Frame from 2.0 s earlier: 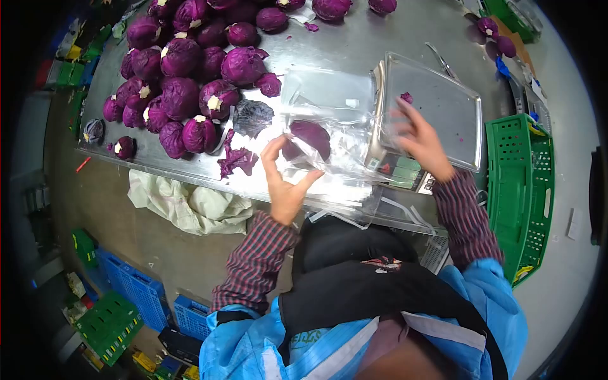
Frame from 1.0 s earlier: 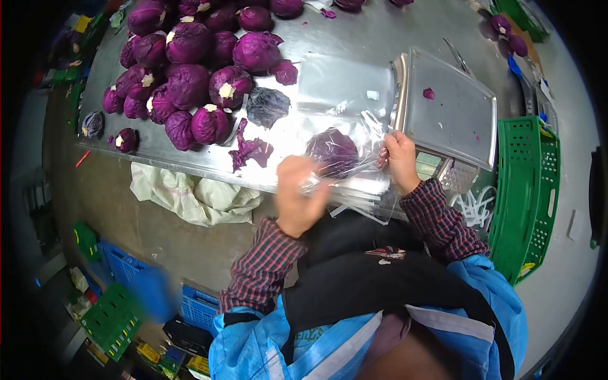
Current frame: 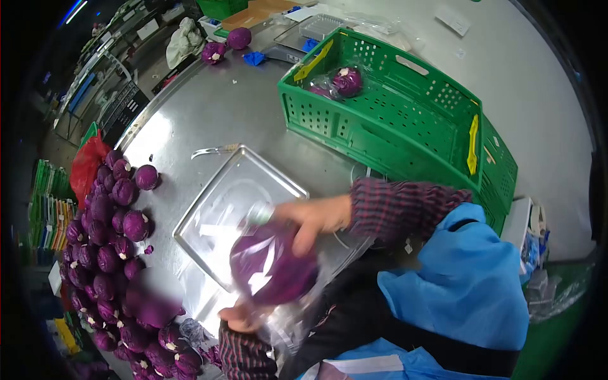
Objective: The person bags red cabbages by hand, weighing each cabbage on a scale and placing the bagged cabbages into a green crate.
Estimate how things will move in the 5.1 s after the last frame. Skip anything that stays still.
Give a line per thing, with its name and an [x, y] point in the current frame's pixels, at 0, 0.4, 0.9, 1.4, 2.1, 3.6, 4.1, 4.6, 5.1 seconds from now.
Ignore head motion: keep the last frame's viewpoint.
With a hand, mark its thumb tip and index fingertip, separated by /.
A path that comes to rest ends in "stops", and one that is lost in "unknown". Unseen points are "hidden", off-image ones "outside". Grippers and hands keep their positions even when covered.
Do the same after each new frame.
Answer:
red cabbage: [274, 263] [396, 70] [348, 103] [323, 76] hidden hidden hidden hidden hidden
clear plastic bag: [275, 271] [396, 63] [358, 80] [315, 74] hidden hidden hidden hidden hidden
red cabbage: [136, 225] [136, 225] [136, 225] [136, 225] [136, 225] [198, 243] [207, 269] [230, 247] [230, 322]
clear plastic bag: hidden hidden hidden hidden [231, 317] [226, 335] [233, 352] [230, 267] [212, 349]
bagged red cabbage: [321, 90] [321, 90] [336, 79] hidden hidden hidden hidden hidden hidden
white backing strip: hidden hidden hidden hidden hidden [240, 321] [228, 323] [216, 325] [202, 328]
left hand: [223, 298]/[254, 263] [335, 94]/[340, 85] [334, 88]/[338, 74] [331, 118]/[325, 108] [236, 324]/[234, 323] [210, 333]/[211, 330] [224, 353]/[221, 345] [205, 259]/[205, 255] [174, 335]/[175, 333]
right hand: [299, 257]/[245, 232] [417, 53]/[389, 60] [351, 90]/[336, 105] [315, 90]/[308, 105] [137, 234]/[121, 217] [212, 264]/[206, 216] [244, 333]/[240, 330] [230, 226]/[231, 222] [196, 311]/[190, 311]

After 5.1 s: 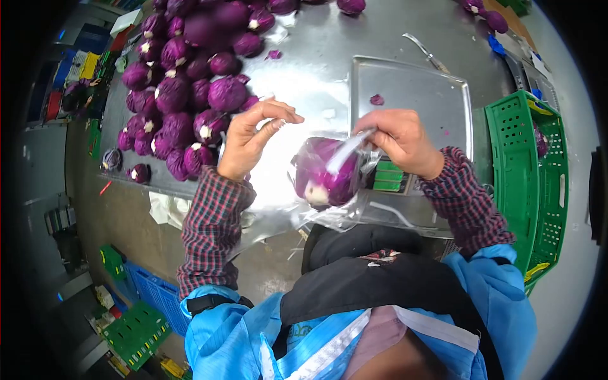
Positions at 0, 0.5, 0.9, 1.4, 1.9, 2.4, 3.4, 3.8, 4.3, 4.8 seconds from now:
red cabbage: [326, 172] [291, 169] [291, 169] [291, 169] [291, 169] [291, 179] [396, 154] [477, 147] [552, 170] [534, 148]
clear plastic bag: [323, 180] [269, 199] [261, 221] [268, 224] [277, 203] [276, 189] [433, 159] [510, 149] [557, 167] [535, 147]
clear plastic bag: hidden hidden hidden hidden hidden hidden hidden [379, 177] [387, 153] [372, 140]
white backing strip: [348, 150] [373, 157] [406, 168] [474, 194] hidden hidden hidden hidden hidden hidden
left hand: [285, 122]/[290, 122] [274, 217]/[279, 204] [274, 233]/[268, 235] [272, 254]/[266, 251] [285, 228]/[263, 225] [259, 199]/[221, 184] [363, 170]/[367, 138] [360, 160]/[378, 135] [367, 149]/[364, 135] [342, 139]/[340, 137]
right hand: [370, 131]/[363, 124] [321, 207]/[315, 200] [272, 249]/[271, 234] [534, 302]/[520, 257] [276, 172]/[258, 147] [314, 144]/[317, 151] [448, 189]/[423, 115] [526, 149]/[504, 133] [567, 179]/[563, 164] [552, 136]/[558, 133]

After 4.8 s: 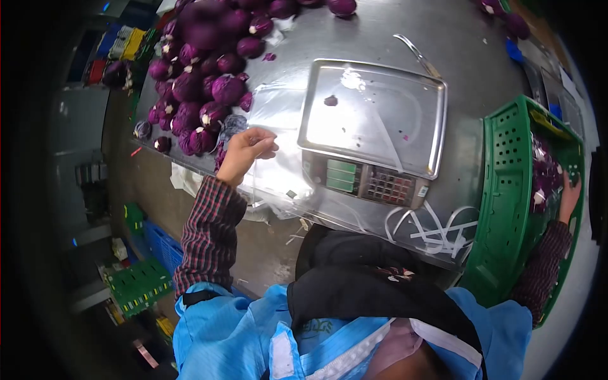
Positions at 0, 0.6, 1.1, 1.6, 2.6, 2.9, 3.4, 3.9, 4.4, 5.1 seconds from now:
red cabbage: [227, 89] [227, 89] [227, 89] [227, 89] [236, 100] [185, 109] [190, 157] [209, 170] [190, 164] [190, 164]
clear plastic bag: [304, 142] [223, 156] [196, 162] [202, 147] [238, 121] [187, 115] [200, 163] [227, 182] [212, 185] [212, 187]
white backing strip: [388, 138] [247, 150] hidden hidden hidden hidden [206, 172] [214, 195] [224, 220] [225, 223]
left hand: [271, 140]/[273, 138] [206, 147]/[192, 130] [187, 145]/[185, 143] [189, 132]/[187, 127] [217, 90]/[219, 91] [179, 121]/[179, 117] [205, 192]/[201, 188] [218, 159]/[219, 155] [215, 170]/[207, 155] [213, 170]/[201, 155]
right hand: [567, 171]/[576, 170] [253, 142]/[260, 137] [205, 128]/[209, 121] [208, 119]/[215, 116] [248, 84]/[250, 87] [203, 84]/[207, 89] [197, 152]/[203, 144] [253, 221]/[247, 216] [210, 167]/[219, 161] [210, 176]/[221, 171]

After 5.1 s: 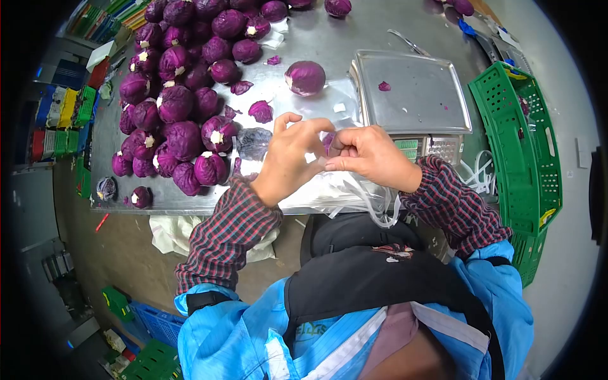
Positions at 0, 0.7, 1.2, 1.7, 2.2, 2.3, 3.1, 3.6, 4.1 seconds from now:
red cabbage: [331, 144] [331, 144] [323, 136] [321, 171] [333, 174] [367, 149] [442, 89] [483, 90] [527, 121]
clear plastic bag: [347, 176] [338, 162] [330, 159] [338, 177] [327, 178] [356, 153] [447, 91] [486, 86] [527, 116]
white backing strip: [378, 214] [464, 184] hidden hidden hidden hidden hidden hidden hidden
left hand: [327, 158]/[332, 131] [306, 175]/[293, 135] [298, 149]/[296, 143] [334, 185]/[326, 152] [312, 157]/[316, 146] [339, 134]/[345, 125] [421, 107]/[399, 54] [475, 97]/[462, 84] [510, 127]/[507, 116]
right hand: [329, 166]/[340, 156] [481, 206]/[480, 198] [359, 149]/[355, 140] [366, 164]/[370, 153] [349, 151]/[338, 151] [385, 155]/[374, 125] [476, 126]/[479, 103] [499, 115]/[493, 83] [536, 126]/[526, 117]

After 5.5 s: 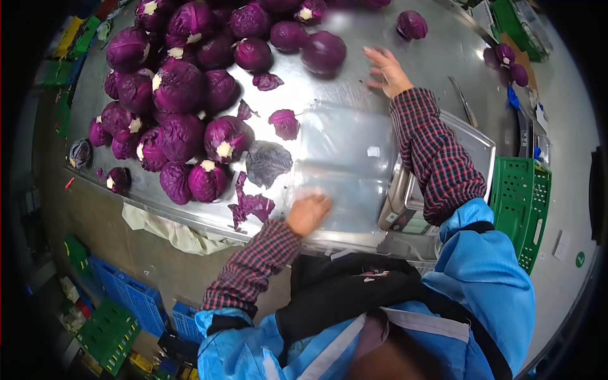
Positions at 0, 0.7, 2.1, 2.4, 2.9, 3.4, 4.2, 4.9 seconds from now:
red cabbage: [323, 53] [336, 58] [466, 172] [461, 194] [372, 249] [344, 265] [344, 265] [335, 234]
clear plastic bag: [342, 204] [339, 201] [424, 190] [425, 199] [369, 244] [364, 267] [355, 268] [338, 225]
white backing strip: hidden hidden hidden [478, 174] [414, 263] [393, 301] [481, 253] hidden
left hand: [328, 213]/[327, 208] [303, 200]/[303, 196] [462, 148]/[455, 146] [456, 158]/[454, 162] [347, 224]/[356, 224] [370, 289]/[371, 290] [350, 314]/[346, 314] [280, 246]/[291, 244]
right hand: [358, 52]/[371, 49] [339, 67]/[351, 45] [481, 177]/[478, 174] [478, 182]/[477, 176] [429, 257]/[427, 252] [401, 305]/[404, 291] [477, 279]/[475, 271] [389, 190]/[385, 195]

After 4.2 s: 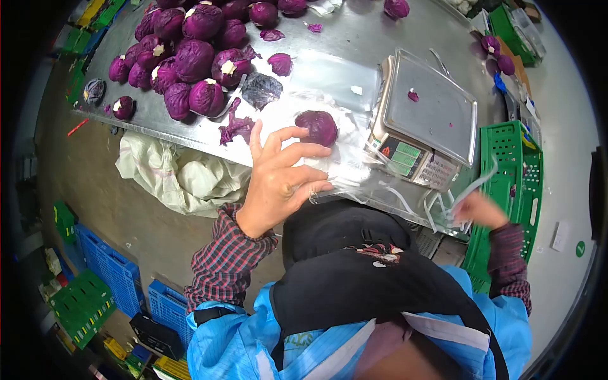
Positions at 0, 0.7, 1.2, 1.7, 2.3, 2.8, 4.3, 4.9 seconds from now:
red cabbage: [315, 130] [314, 130] [325, 141] [365, 113] [441, 121] [441, 121] [513, 173] [511, 181]
clear plastic bag: [333, 150] [320, 138] [333, 157] [353, 119] [443, 121] [443, 121] [509, 172] [508, 180]
left hand: [325, 186]/[319, 180] [259, 135]/[270, 137] [332, 164]/[325, 123] [362, 84]/[370, 95] [449, 98]/[439, 84] [413, 100]/[407, 92] [514, 183]/[516, 174] [517, 187]/[524, 189]
right hand: [476, 215]/[472, 209] [367, 96]/[364, 104] [338, 133]/[342, 103] [394, 130]/[391, 94] [500, 143]/[503, 133] [499, 169]/[502, 162] [522, 188]/[523, 174] [512, 198]/[525, 191]

